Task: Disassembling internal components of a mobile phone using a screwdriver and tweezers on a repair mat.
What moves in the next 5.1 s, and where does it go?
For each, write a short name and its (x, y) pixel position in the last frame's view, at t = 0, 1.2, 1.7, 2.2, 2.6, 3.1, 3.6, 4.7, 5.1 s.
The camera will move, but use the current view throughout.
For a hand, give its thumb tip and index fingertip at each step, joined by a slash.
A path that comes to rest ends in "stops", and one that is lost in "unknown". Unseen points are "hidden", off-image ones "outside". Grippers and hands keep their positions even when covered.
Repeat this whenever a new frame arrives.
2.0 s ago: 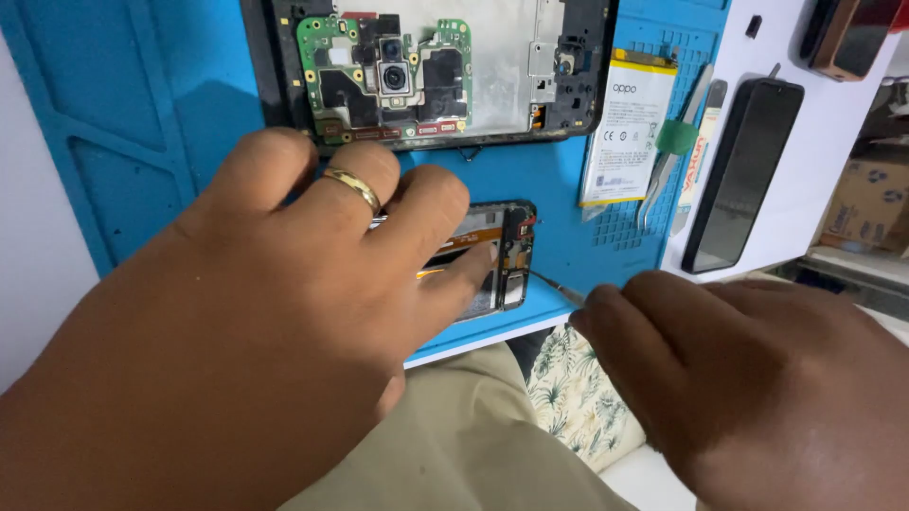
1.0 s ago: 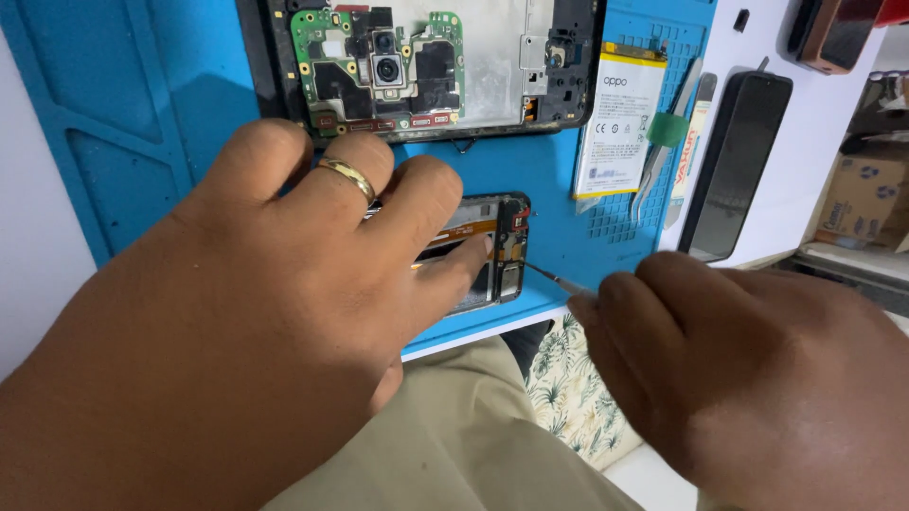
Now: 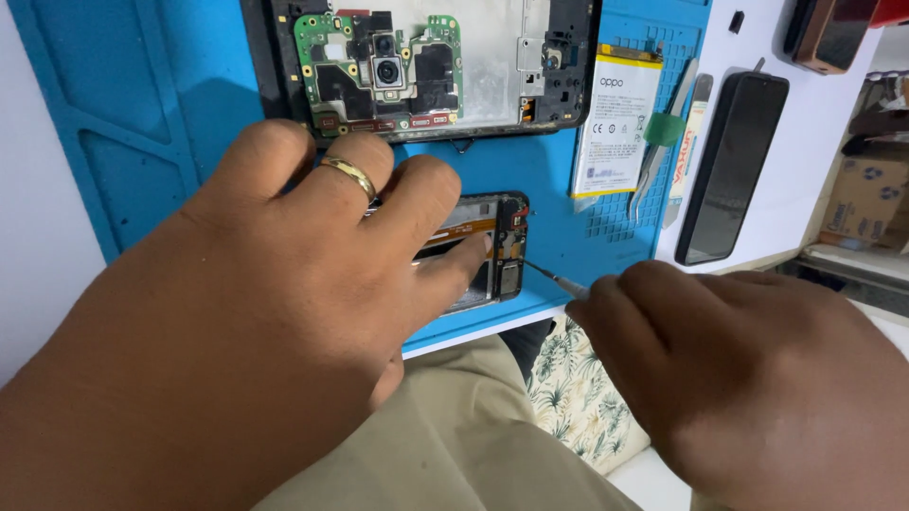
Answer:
silver precision screwdriver with red cap: (571, 287) (574, 286) (564, 288) (626, 310) (642, 255) (550, 263) (539, 260) (597, 281) (606, 277)
left hand: (393, 312)/(427, 247) (385, 300)/(425, 242) (393, 309)/(432, 235) (394, 310)/(449, 225) (384, 302)/(452, 241) (390, 291)/(444, 242) (381, 294)/(454, 236) (330, 345)/(393, 209) (312, 276)/(379, 228)
right hand: (591, 377)/(583, 288) (586, 337)/(623, 332) outside/(572, 300) (642, 365)/(608, 335) (629, 282)/(677, 192) (555, 262)/(553, 250) (551, 263)/(550, 247) (577, 296)/(538, 252) (587, 291)/(542, 256)

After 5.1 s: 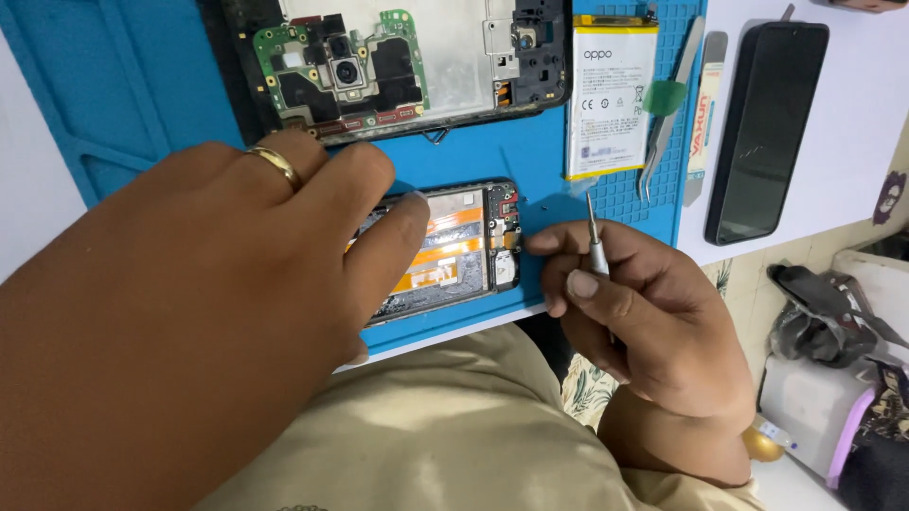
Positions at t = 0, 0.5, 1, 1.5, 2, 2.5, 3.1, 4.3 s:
silver precision screwdriver with red cap: (599, 261) (582, 268) (549, 244) (549, 248) (619, 247) (640, 258) (648, 283) (641, 344)
left hand: (309, 275)/(368, 226) (304, 279)/(386, 213) (306, 276)/(375, 213) (297, 280)/(361, 212) (322, 284)/(382, 211) (506, 252)/(571, 223) (477, 256)/(468, 259) (424, 270)/(473, 243)
right hand: (579, 276)/(535, 244) (544, 275)/(534, 244) (523, 250)/(522, 250) (523, 250)/(531, 253) (597, 255)/(579, 237) (613, 264)/(591, 247) (667, 317)/(655, 272) (608, 349)/(602, 315)

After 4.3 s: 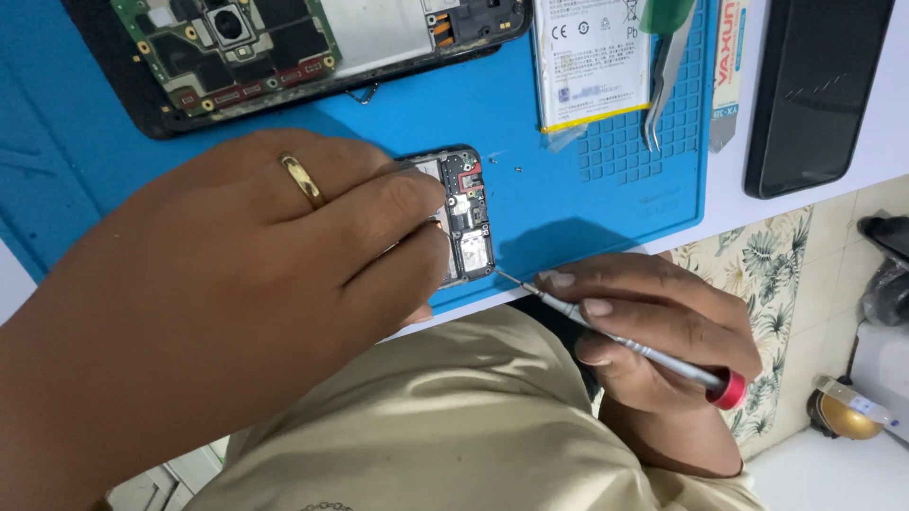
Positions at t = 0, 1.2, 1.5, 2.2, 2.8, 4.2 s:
silver precision screwdriver with red cap: (632, 343) (569, 334) (510, 298) (580, 326) (640, 235) (636, 257)
left hand: (376, 268)/(421, 234) (402, 274)/(418, 224) (407, 285)/(411, 239) (395, 292)/(411, 235) (396, 285)/(417, 237) (416, 250)/(391, 258)
right hand: (591, 351)/(586, 308) (540, 353)/(552, 344) (508, 352)/(516, 356) (579, 354)/(555, 345) (581, 257)/(581, 239) (584, 269)/(589, 252)

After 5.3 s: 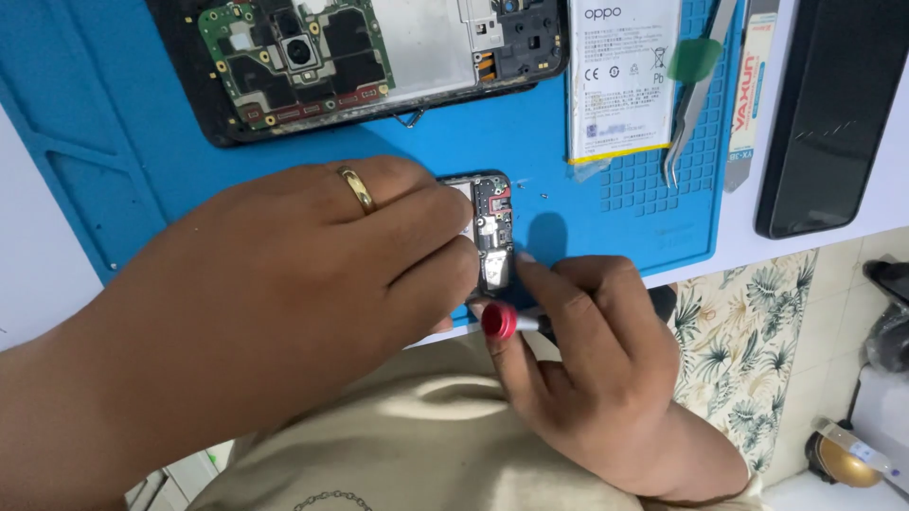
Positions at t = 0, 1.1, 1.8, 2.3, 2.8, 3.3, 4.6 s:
silver precision screwdriver with red cap: (523, 322) (534, 344) (583, 305) (585, 306) (524, 336) (608, 221) (701, 226)
small black and silver loudspeaker module: (494, 250) (509, 254) (540, 228) (541, 228) (503, 252) (555, 182) (607, 182)
left hand: (426, 250)/(408, 274) (415, 251)/(396, 285) (423, 261)/(413, 283) (416, 252)/(413, 284) (412, 248)/(401, 279) (410, 254)/(410, 280) (416, 268)/(399, 295)
right hand: (501, 315)/(527, 262) (511, 315)/(553, 263) (565, 281)/(596, 220) (565, 290)/(595, 221) (495, 337)/(542, 265) (599, 220)/(617, 147) (657, 231)/(660, 186)

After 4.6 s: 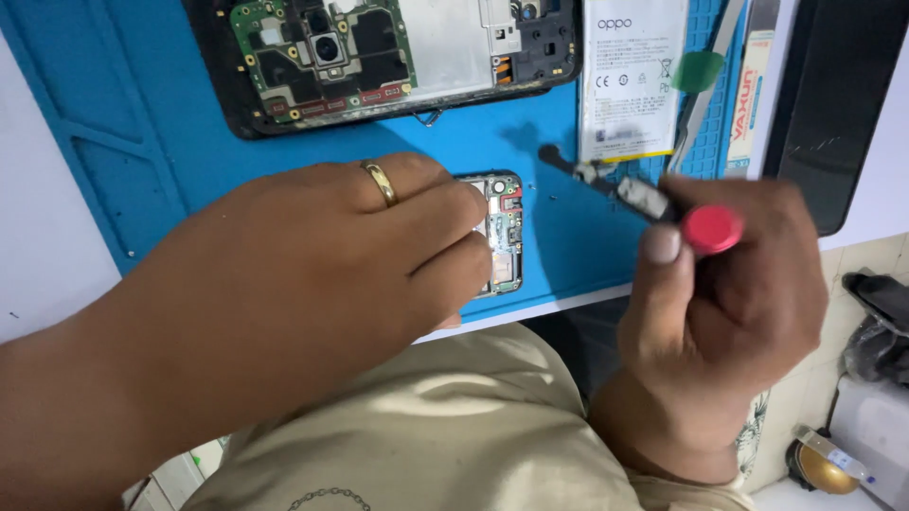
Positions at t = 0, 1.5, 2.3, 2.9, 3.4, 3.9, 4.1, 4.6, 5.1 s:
silver precision screwdriver with red cap: (707, 231) (630, 301) (620, 262) (631, 280) (600, 265) (596, 271) (594, 266) (743, 315) (636, 371)
small black and silver loudspeaker module: (619, 187) (570, 238) (583, 215) (598, 211) stops
left hand: (432, 266)/(415, 291) (445, 262)/(467, 241) (460, 232)/(463, 231) (445, 238)/(426, 257) (426, 220)/(424, 251) (414, 233)/(430, 247) (422, 236)/(436, 244) (427, 261)/(483, 234) (420, 254)/(488, 234)
right hand: (668, 235)/(668, 194) (573, 278)/(609, 243) (603, 239)/(618, 221) (595, 313)/(536, 230) (605, 311)/(517, 206) (639, 298)/(508, 202) (637, 292)/(510, 206) (831, 336)/(712, 275) (618, 372)/(612, 350)

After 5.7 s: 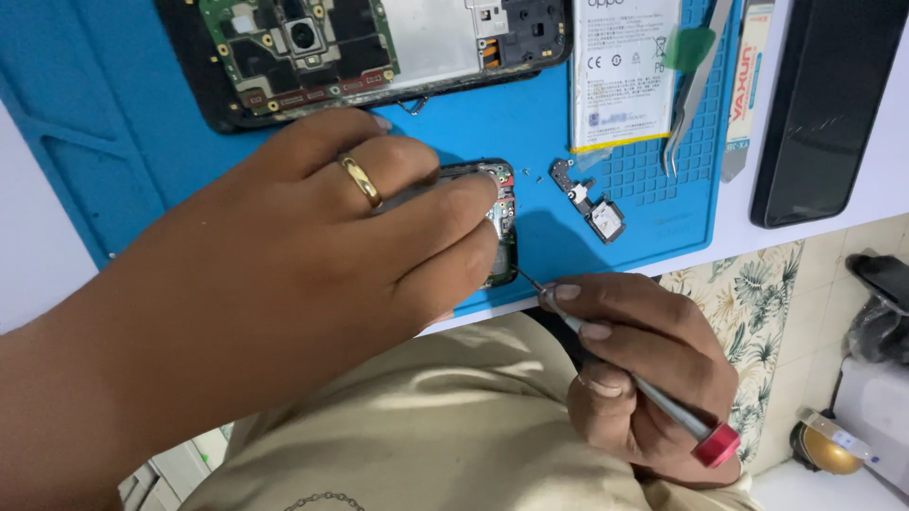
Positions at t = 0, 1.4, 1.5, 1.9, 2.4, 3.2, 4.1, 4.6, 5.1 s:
silver precision screwdriver with red cap: (629, 372) (673, 263) (672, 267) (600, 347) (675, 251) (684, 324) (569, 383) (775, 76) hidden
left hand: (411, 254)/(482, 230) (423, 263)/(443, 216) (412, 273)/(447, 214) (424, 280)/(450, 218) (413, 287)/(442, 226) (421, 279)/(445, 224) (419, 281)/(440, 231) (415, 287)/(435, 227) (409, 285)/(421, 234)
right hand: (600, 373)/(595, 339) (665, 267)/(803, 208) (665, 268)/(810, 217) (566, 346)/(660, 387) (672, 248)/(739, 224) (680, 323)/(812, 334) (570, 454)/(550, 363) (753, 168)/(733, 142) (719, 71)/outside

